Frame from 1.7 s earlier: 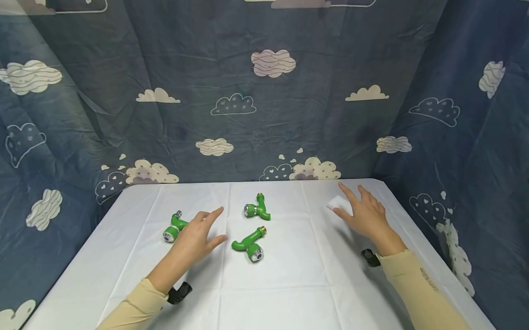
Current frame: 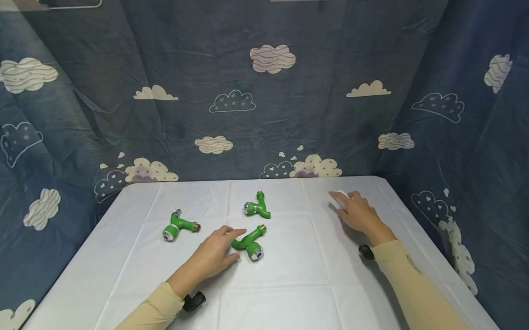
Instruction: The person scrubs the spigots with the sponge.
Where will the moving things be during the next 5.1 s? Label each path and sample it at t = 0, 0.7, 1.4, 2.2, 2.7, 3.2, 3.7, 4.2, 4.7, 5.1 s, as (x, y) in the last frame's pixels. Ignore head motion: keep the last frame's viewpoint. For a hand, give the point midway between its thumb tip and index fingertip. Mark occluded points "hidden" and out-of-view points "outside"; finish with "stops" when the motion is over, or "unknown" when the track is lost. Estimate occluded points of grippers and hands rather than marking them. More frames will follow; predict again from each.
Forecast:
green spigot with plain curved spout: (250, 242) (252, 243) (254, 243) (260, 212) (264, 214) (253, 217) (254, 206) (261, 211) stops
white rectangular sponge: (340, 199) (330, 203) (315, 204) (275, 205) (304, 191) (277, 206) (278, 206) (294, 196) (286, 205) (300, 198)
left hand: (251, 242) (261, 244) (262, 246) (271, 213) (267, 212) (267, 214) (263, 208) stops
right hand: (341, 200) (328, 206) (314, 207) (280, 220) (305, 199) (280, 217) (281, 217) (297, 205) (291, 210) (302, 200)

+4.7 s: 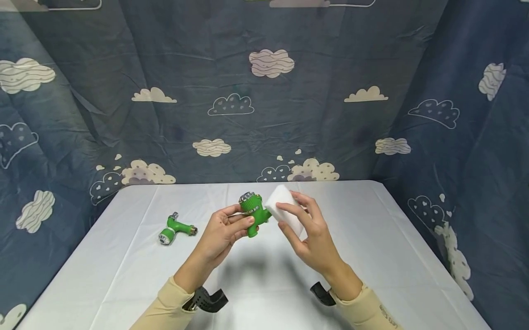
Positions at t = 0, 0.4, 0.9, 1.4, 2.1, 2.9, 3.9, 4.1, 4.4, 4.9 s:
green spigot with plain curved spout: (257, 214) (259, 216) (260, 218) (262, 220) (260, 232) (257, 219) (258, 221) (257, 218) (254, 229) (265, 219)
white rectangular sponge: (284, 208) (299, 202) (288, 219) (293, 213) (276, 215) (282, 209) (301, 210) (330, 192) (274, 221) (300, 200)
left hand: (261, 214) (262, 214) (264, 216) (265, 218) (272, 225) (263, 217) (262, 218) (261, 217) (267, 223) (265, 222)
right hand: (289, 213) (299, 204) (297, 205) (305, 200) (285, 221) (285, 217) (315, 194) (334, 186) (285, 222) (304, 207)

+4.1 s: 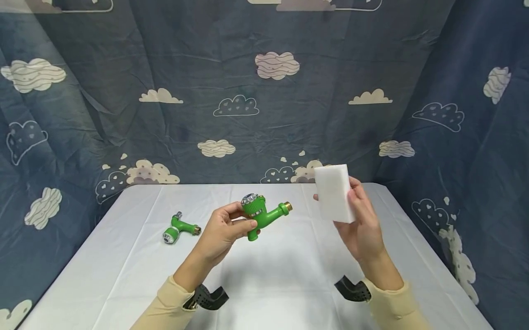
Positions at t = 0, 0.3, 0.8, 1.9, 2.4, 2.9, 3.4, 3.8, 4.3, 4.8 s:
green spigot with plain curved spout: (262, 217) (258, 229) (270, 218) (261, 220) (261, 215) (259, 213) (257, 211) (264, 217) (259, 221) (261, 221)
white rectangular sponge: (335, 192) (279, 220) (304, 200) (281, 212) (308, 198) (286, 209) (285, 211) (292, 205) (282, 219) (285, 213)
left hand: (266, 217) (272, 222) (269, 222) (266, 206) (259, 213) (259, 217) (262, 210) (268, 214) (269, 216) (270, 220)
right hand: (339, 187) (290, 222) (309, 207) (291, 220) (309, 206) (292, 218) (290, 219) (297, 211) (292, 219) (291, 218)

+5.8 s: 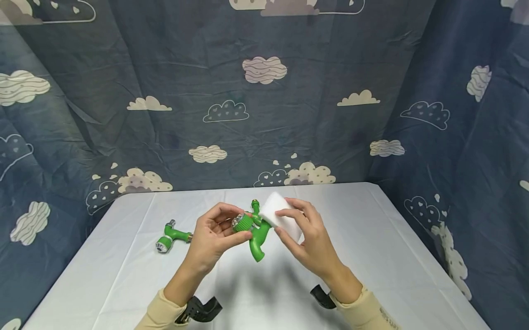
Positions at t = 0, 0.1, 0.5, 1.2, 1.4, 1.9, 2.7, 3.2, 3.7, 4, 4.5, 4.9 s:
green spigot with plain curved spout: (257, 234) (257, 235) (251, 228) (241, 215) (243, 216) (253, 221) (246, 215) (254, 234) (250, 229) (252, 237) (248, 235) (252, 231)
white rectangular sponge: (280, 214) (286, 210) (277, 217) (287, 207) (275, 217) (283, 209) (282, 211) (277, 216) (282, 213) (279, 216) (273, 225) (292, 206)
left hand: (256, 223) (257, 223) (254, 216) (237, 210) (240, 212) (259, 222) (253, 209) (263, 227) (259, 229) (258, 238) (257, 233) (253, 231)
right hand: (285, 222) (291, 215) (284, 222) (295, 215) (285, 223) (289, 215) (286, 221) (284, 222) (291, 218) (287, 223) (282, 232) (295, 214)

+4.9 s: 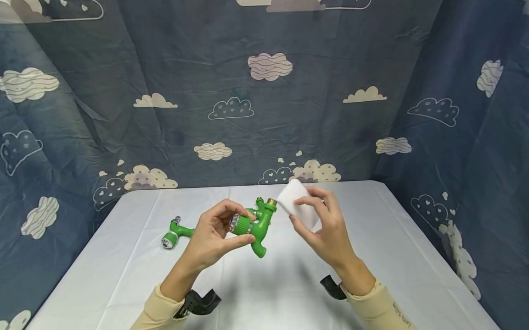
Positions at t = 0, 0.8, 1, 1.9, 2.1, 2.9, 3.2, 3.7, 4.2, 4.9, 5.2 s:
green spigot with plain curved spout: (257, 227) (251, 229) (251, 234) (248, 236) (250, 238) (250, 212) (250, 209) (253, 222) (246, 232) (135, 236) (135, 248)
white rectangular sponge: (298, 203) (304, 212) (274, 225) (289, 211) (291, 214) (296, 214) (269, 226) (287, 210) (291, 209) (313, 207) (317, 207)
left hand: (259, 227) (257, 216) (260, 216) (254, 220) (251, 221) (260, 216) (263, 216) (264, 222) (255, 233) (150, 241) (143, 248)
right hand: (300, 211) (311, 208) (283, 226) (294, 216) (295, 211) (302, 207) (279, 229) (291, 217) (297, 213) (317, 208) (320, 207)

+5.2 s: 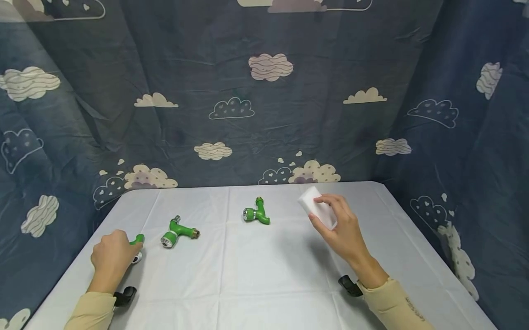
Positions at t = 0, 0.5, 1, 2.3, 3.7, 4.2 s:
green spigot with chrome nozzle: (178, 231) (178, 231) (178, 229) (260, 219) (267, 224) (254, 222)
white rectangular sponge: (317, 207) (322, 206) (321, 204) (276, 218) (291, 206) (284, 213)
left hand: (143, 247) (151, 234) (185, 227) (265, 221) (269, 224) (265, 216)
right hand: (320, 208) (326, 207) (326, 204) (280, 222) (294, 209) (289, 218)

